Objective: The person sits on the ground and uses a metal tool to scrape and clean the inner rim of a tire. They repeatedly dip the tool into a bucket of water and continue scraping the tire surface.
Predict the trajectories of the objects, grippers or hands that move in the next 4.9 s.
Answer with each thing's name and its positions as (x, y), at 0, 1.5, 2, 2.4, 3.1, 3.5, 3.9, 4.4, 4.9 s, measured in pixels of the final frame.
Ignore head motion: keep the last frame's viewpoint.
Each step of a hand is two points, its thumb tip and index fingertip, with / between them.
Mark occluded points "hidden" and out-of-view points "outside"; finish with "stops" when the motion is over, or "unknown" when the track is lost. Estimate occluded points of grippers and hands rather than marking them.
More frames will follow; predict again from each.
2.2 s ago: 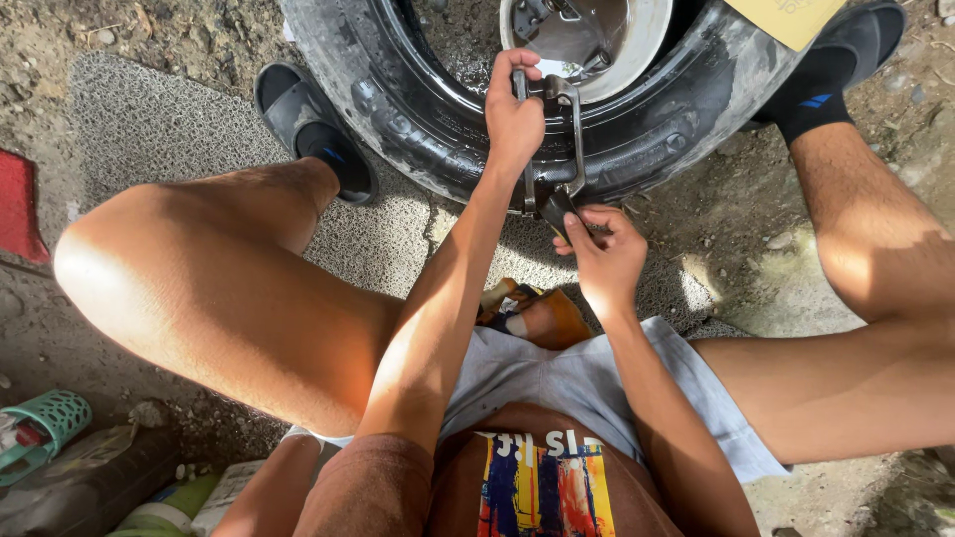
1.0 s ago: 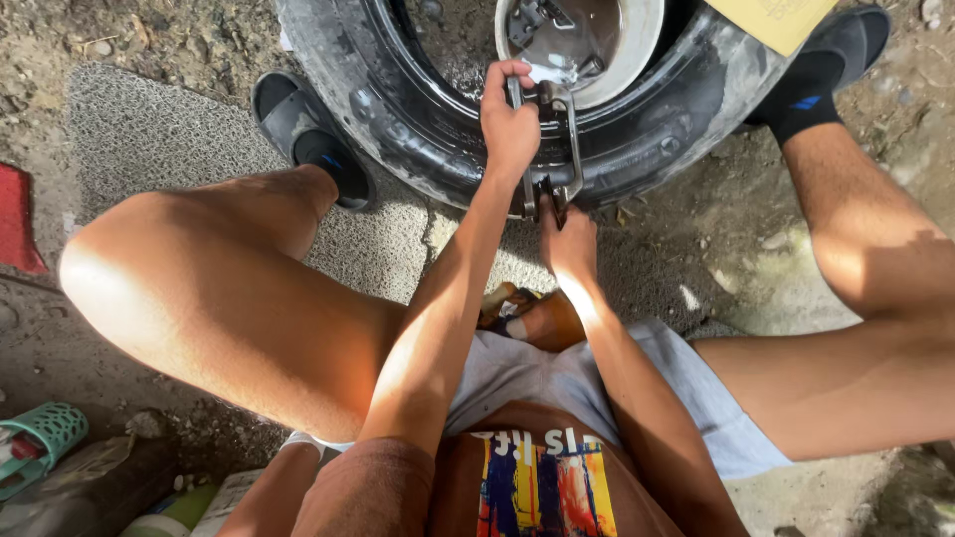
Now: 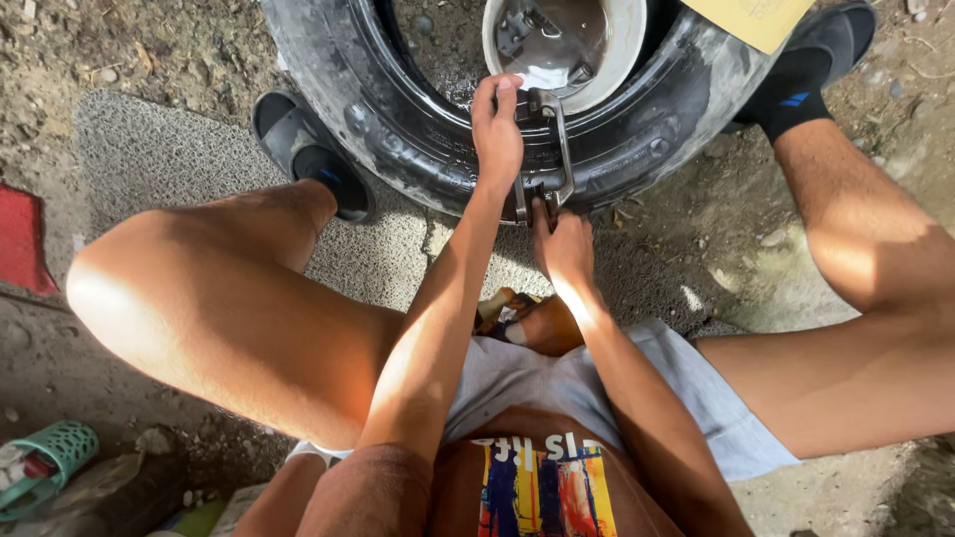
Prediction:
small folded dark sandpaper piece: (549, 212) (552, 214) (553, 219) (561, 227) (563, 218) (554, 207) stops
right hand: (540, 204)/(545, 233) (543, 215)/(560, 233) (543, 212)/(556, 232) (550, 223)/(566, 231) (542, 211)/(564, 215) (537, 201)/(555, 195) (536, 198)/(560, 194) (532, 196)/(558, 193) (539, 205)/(561, 192)

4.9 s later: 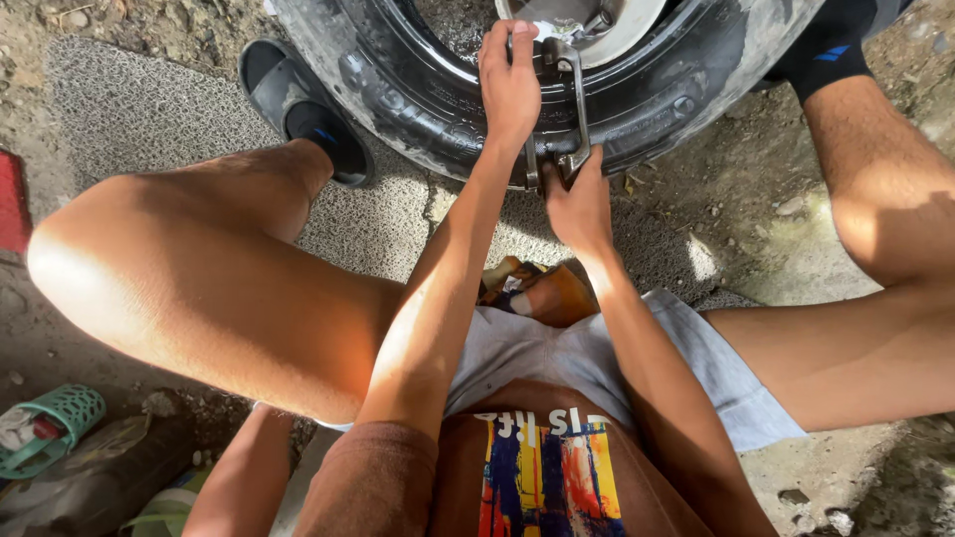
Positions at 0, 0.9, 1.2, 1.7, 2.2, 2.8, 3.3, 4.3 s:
small folded dark sandpaper piece: (563, 172) (560, 169) (569, 182) (577, 184) (575, 180) (568, 178) (574, 185) (562, 171)
right hand: (547, 167)/(570, 154) (548, 164)/(571, 155) (545, 175)/(570, 171) (574, 177)/(571, 178) (548, 174)/(570, 171) (546, 164)/(569, 172) (553, 176)/(574, 178) (544, 161)/(567, 155)

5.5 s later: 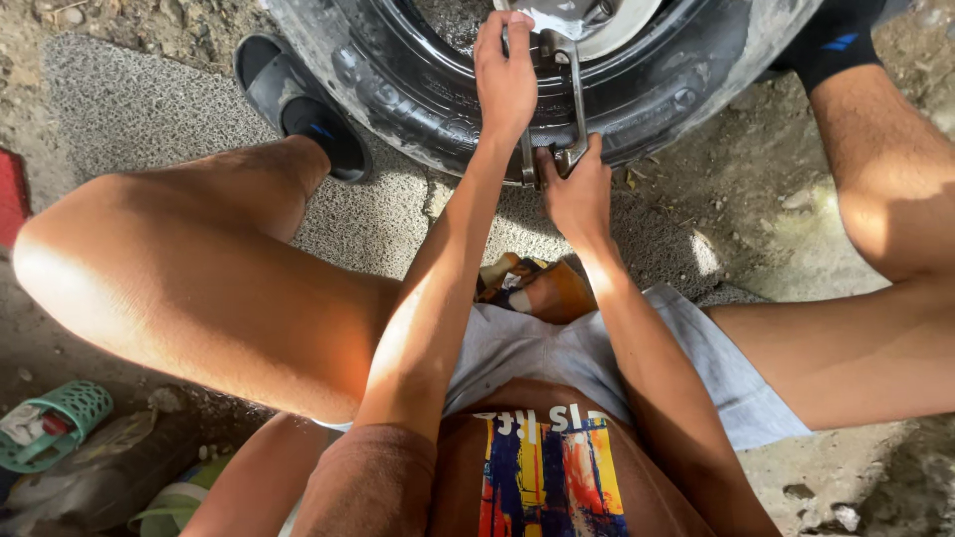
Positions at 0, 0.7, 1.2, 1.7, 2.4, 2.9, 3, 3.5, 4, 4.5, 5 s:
small folded dark sandpaper piece: (560, 166) (560, 165) (570, 180) (587, 181) (585, 167) (598, 145) (595, 154) (597, 144) (588, 153) (590, 155) (638, 135)
left hand: (518, 1)/(529, 11) outside/(529, 11) outside/(530, 7) (531, 45)/(533, 3) (511, 67)/(496, 37) (522, 57)/(509, 35) (523, 61)/(511, 35) (513, 69)/(503, 45) (510, 67)/(503, 44) (512, 63)/(501, 42) (510, 72)/(500, 46)
right hand: (546, 156)/(575, 142) (542, 157)/(572, 141) (548, 172)/(571, 156) (586, 161)/(597, 153) (581, 151)/(591, 127) (595, 137)/(598, 130) (592, 138)/(601, 120) (591, 135)/(597, 127) (585, 137)/(599, 117) (585, 143)/(599, 124) (640, 129)/(658, 108)

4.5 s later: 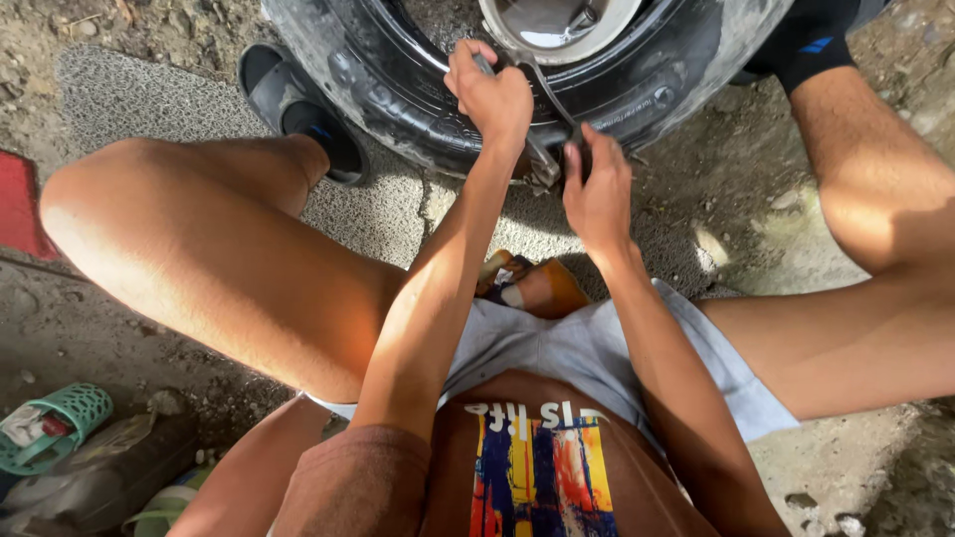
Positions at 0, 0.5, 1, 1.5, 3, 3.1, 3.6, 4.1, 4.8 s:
metal brake caliper bracket: (546, 116) (544, 119) (546, 122) (538, 124) (507, 111) (507, 108) (506, 113) (506, 110) (520, 136)
small folded dark sandpaper piece: (579, 157) (625, 138) (587, 154) (592, 166) (575, 184) (611, 161) (604, 169) (582, 173) (550, 181)
left hand: (503, 69)/(491, 50) (501, 79)/(491, 54) (499, 81)/(489, 56) (493, 95)/(487, 68) (471, 70)/(488, 2) (481, 70)/(488, 2) (475, 72)/(495, 6) (493, 57)/(467, 41) (514, 71)/(511, 100)
right hand: (574, 145)/(587, 127) (626, 132)/(644, 112) (569, 151)/(562, 156) (577, 159)/(579, 163) (563, 173)/(562, 159) (602, 146)/(600, 135) (594, 152)/(601, 146) (571, 154)/(571, 146) (537, 163)/(543, 166)

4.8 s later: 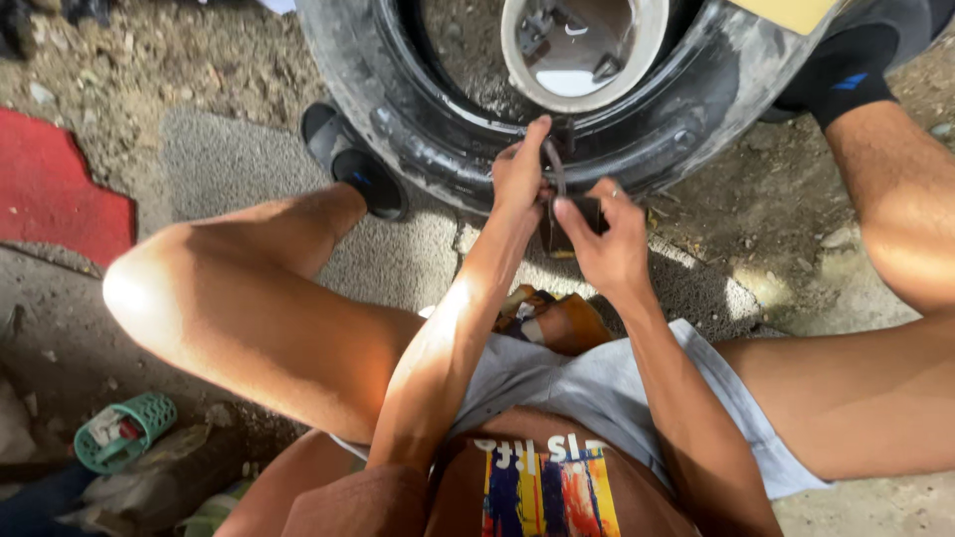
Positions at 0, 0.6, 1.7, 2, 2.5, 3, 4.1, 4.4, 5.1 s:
metal brake caliper bracket: (552, 176) (571, 172) (584, 201) (584, 202) (584, 195) (593, 205) (592, 203) (588, 199) (599, 207)
small folded dark sandpaper piece: (576, 221) (600, 195) (631, 234) (626, 234) (621, 225) (686, 190) (635, 216) (630, 217) (677, 222)
left hand: (543, 117)/(544, 142) (566, 171)/(551, 156) (588, 240)/(594, 229) (584, 250)/(587, 238) (576, 239)/(586, 224) (581, 236)/(587, 224) (578, 243)/(590, 217) (570, 232)/(582, 208) (574, 233)/(588, 209)
right hand: (562, 203)/(569, 206) (589, 170)/(589, 193) (606, 207)/(603, 216) (600, 204)/(604, 217) (598, 198)/(602, 222) (688, 160)/(674, 165) (617, 205)/(612, 210) (608, 205)/(605, 214) (673, 206)/(654, 201)

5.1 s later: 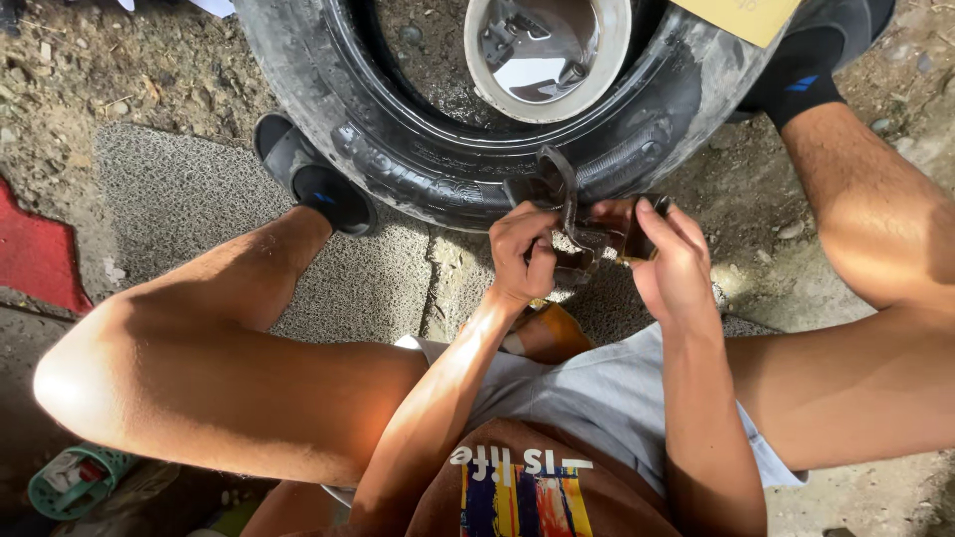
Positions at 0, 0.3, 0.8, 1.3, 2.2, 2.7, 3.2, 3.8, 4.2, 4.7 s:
metal brake caliper bracket: (567, 216) (557, 212) (557, 214) (564, 198) (561, 178) (554, 174) (568, 186) (560, 186) (559, 186) (568, 202)
small folded dark sandpaper piece: (643, 228) (611, 229) (610, 242) (625, 230) (603, 231) (604, 216) (622, 191) (613, 194) (663, 190) (619, 218)
left hand: (545, 243)/(557, 218) (531, 234)/(545, 209) (532, 237)/(549, 215) (534, 200)/(551, 194) (535, 191)/(557, 190) (524, 189)/(549, 177) (542, 195)/(562, 184) (533, 192)/(553, 183) (526, 198)/(544, 182) (553, 221)/(568, 207)
right hand: (638, 212)/(620, 208) (597, 232)/(596, 213) (589, 241)/(587, 217) (601, 220)/(602, 220) (583, 197)/(620, 220) (581, 191)/(616, 217) (602, 174)/(629, 202) (596, 173)/(624, 203) (662, 167)/(654, 168) (590, 199)/(609, 208)

